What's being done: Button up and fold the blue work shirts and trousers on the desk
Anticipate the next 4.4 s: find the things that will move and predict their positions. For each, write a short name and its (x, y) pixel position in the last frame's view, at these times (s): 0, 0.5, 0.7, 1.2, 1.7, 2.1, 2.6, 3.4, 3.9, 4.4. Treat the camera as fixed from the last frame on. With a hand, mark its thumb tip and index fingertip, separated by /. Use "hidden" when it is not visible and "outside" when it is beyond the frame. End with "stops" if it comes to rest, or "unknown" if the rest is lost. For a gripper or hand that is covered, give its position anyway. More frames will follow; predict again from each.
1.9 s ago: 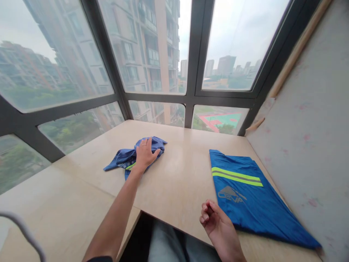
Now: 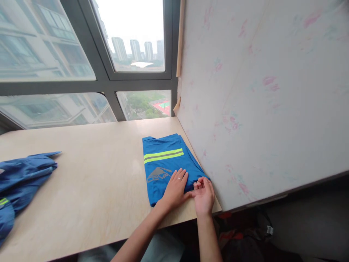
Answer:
bright blue work shirt with yellow reflective stripes: (169, 166) (164, 163) (165, 164) (140, 163) stops
left hand: (193, 189)/(190, 173) (176, 179)/(179, 177) (161, 168)/(164, 171) (94, 176)/(100, 168) (76, 202)/(66, 202) (140, 183)/(131, 169) (159, 181)/(150, 170) (159, 181)/(153, 168) (156, 183)/(154, 173) (155, 183)/(155, 174)
right hand: (204, 179)/(202, 180) (200, 179)/(199, 180) (201, 179)/(200, 180) (185, 180)/(184, 178) (179, 181)/(180, 181) (177, 182)/(177, 183) (152, 168)/(151, 167) (144, 159)/(145, 156) (146, 154)/(147, 148) (145, 151)/(151, 145)

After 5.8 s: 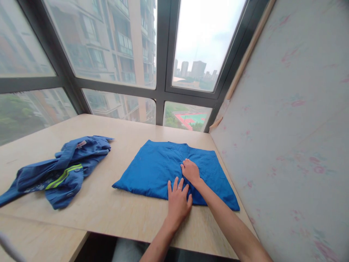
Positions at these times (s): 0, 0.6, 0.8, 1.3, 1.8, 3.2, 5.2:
left hand: (189, 194)/(190, 185) (189, 194)/(190, 185) (189, 194)/(190, 186) (189, 194)/(190, 186) (189, 194)/(190, 186) (194, 198)/(190, 182) (186, 205)/(188, 195)
right hand: (182, 165)/(182, 163) (184, 164)/(183, 163) (185, 164)/(183, 163) (180, 165)/(184, 158) (183, 164)/(183, 162) (172, 174)/(174, 166) (186, 194)/(181, 192)

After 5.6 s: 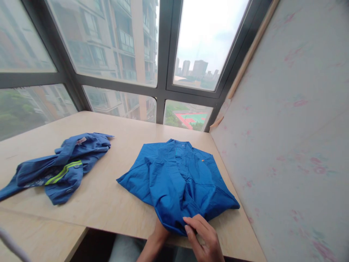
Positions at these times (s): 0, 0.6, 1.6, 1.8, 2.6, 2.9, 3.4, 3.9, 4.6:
bright blue work shirt with yellow reflective stripes: (178, 179) (178, 183) (177, 183) (176, 185) stops
right hand: (188, 229)/(181, 222) (206, 208)/(209, 193) (188, 188)/(186, 189) (190, 187)/(188, 190) (179, 169)/(183, 163) (182, 168)/(183, 165) (183, 164)/(184, 161) (180, 165)/(187, 161) (188, 165)/(185, 165)

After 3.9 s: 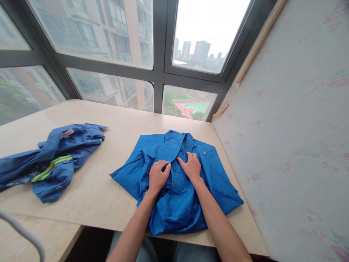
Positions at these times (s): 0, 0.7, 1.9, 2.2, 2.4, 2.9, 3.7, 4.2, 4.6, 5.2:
bright blue work shirt with yellow reflective stripes: (177, 180) (176, 180) (177, 180) (177, 180) (176, 179) (179, 182) (176, 178) (173, 160) (172, 168) (172, 166)
left hand: (169, 164)/(171, 163) (160, 161)/(163, 163) (174, 168)/(163, 153) (168, 168)/(170, 168) (161, 166)/(165, 163) (157, 167)/(160, 163) (153, 201)/(157, 202) (134, 187)/(140, 184) (153, 214)/(161, 202) (166, 210)/(166, 198)
right hand: (180, 157)/(187, 152) (189, 157)/(186, 158) (198, 157)/(196, 158) (183, 166)/(183, 159) (177, 185)/(179, 159) (195, 178)/(191, 179) (191, 203)/(184, 188) (184, 196)/(182, 178) (193, 204)/(186, 202) (170, 203)/(167, 206)

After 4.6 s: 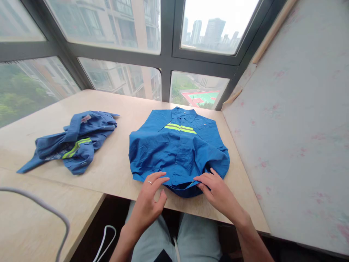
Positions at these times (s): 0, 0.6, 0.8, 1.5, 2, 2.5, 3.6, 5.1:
left hand: (162, 188)/(169, 179) (173, 187)/(174, 178) (173, 189)/(174, 178) (176, 185)/(174, 180) (178, 183)/(173, 174) (176, 186)/(176, 179) (177, 188)/(180, 188) (174, 187)/(178, 183)
right hand: (198, 183)/(192, 181) (177, 182)/(175, 185) (175, 191)/(174, 182) (181, 180)/(180, 185) (182, 178)/(182, 182) (184, 178)/(184, 182) (184, 178)/(184, 184) (178, 185)/(181, 190)

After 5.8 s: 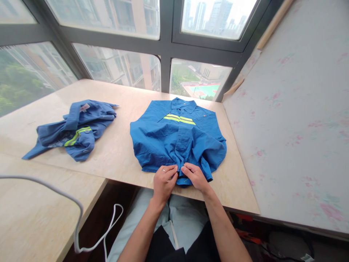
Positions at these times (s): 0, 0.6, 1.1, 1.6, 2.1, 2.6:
left hand: (177, 171)/(181, 169) (158, 165)/(159, 166) (161, 157)/(159, 173) (177, 152)/(178, 148) (177, 153)/(180, 150) (180, 153)/(183, 153)
right hand: (181, 167)/(187, 175) (211, 160)/(207, 164) (206, 163)/(206, 169) (198, 171)/(200, 179) (185, 161)/(176, 156) (185, 153)/(181, 152)

